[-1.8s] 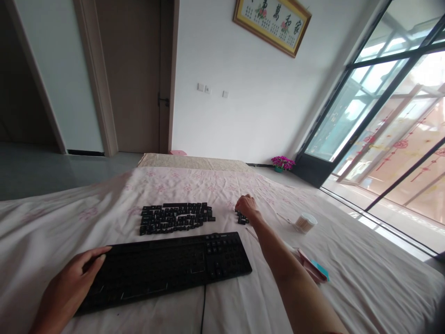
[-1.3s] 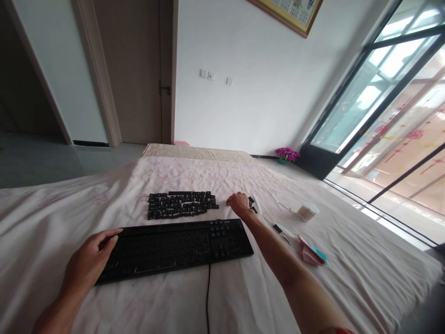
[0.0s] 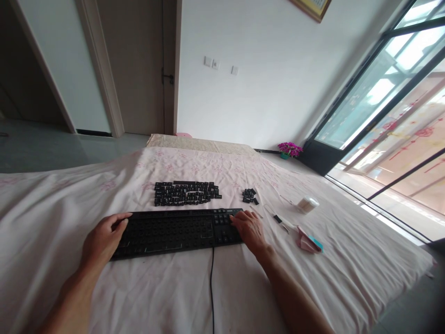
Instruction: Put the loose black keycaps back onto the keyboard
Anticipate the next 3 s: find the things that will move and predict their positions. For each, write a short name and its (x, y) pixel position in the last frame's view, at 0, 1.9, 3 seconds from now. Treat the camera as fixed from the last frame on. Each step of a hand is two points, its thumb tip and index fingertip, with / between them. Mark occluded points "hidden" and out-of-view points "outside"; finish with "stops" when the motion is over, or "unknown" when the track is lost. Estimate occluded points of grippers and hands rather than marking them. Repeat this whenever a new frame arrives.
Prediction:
black keycap: hidden (246, 189) (233, 202)
right hand: (233, 222)/(229, 219) (248, 188)/(247, 189) (235, 203)/(233, 202)

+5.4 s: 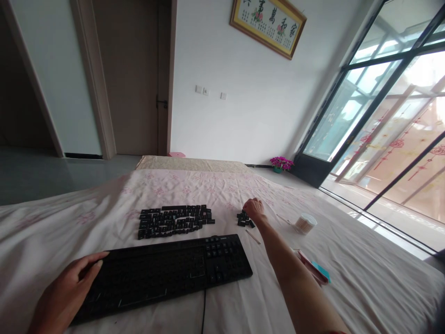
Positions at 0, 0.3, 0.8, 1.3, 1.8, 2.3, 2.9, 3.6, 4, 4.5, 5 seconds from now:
black keycap: hidden (236, 209) (222, 221) (226, 227) (234, 247) (235, 246) hidden hidden hidden hidden hidden
black keycap: hidden hidden hidden hidden hidden hidden hidden (248, 211) (247, 230) (251, 246) (252, 246)
right hand: (246, 209)/(244, 209) (238, 208)/(237, 208) (223, 221)/(222, 220) (227, 227)/(225, 225) (237, 249)/(233, 249) (239, 254)/(234, 250) (250, 241)/(239, 237) (250, 213)/(247, 209) (254, 235)/(246, 228) (255, 251)/(250, 249) (256, 252)/(251, 245)

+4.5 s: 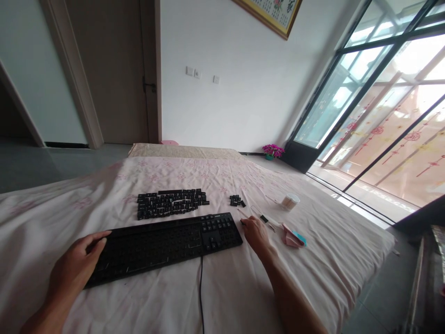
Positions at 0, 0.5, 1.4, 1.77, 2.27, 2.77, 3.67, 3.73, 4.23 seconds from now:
black keycap: (242, 221) (243, 221) (235, 225) stops
right hand: (245, 225)/(241, 224) (246, 226)/(242, 220) (237, 229)/(232, 224) stops

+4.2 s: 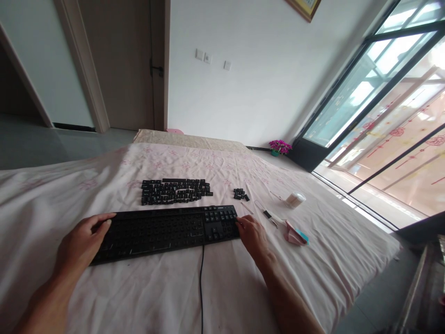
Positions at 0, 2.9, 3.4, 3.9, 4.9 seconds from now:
pink cloth: (293, 238) (307, 237) (301, 237) stops
right hand: (239, 222)/(235, 219) (323, 226)/(319, 228) unknown

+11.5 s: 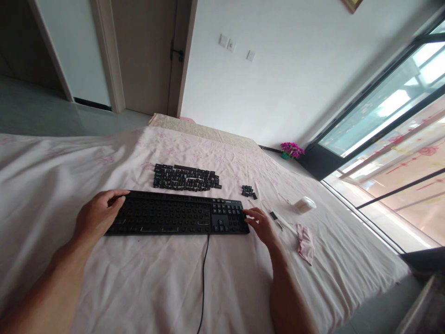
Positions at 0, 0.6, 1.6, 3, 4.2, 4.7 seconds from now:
right hand: (246, 218)/(243, 211) (246, 218)/(242, 211) (246, 218)/(241, 211) (257, 230)/(241, 216) (248, 184)/(246, 183) (242, 184)/(240, 183)

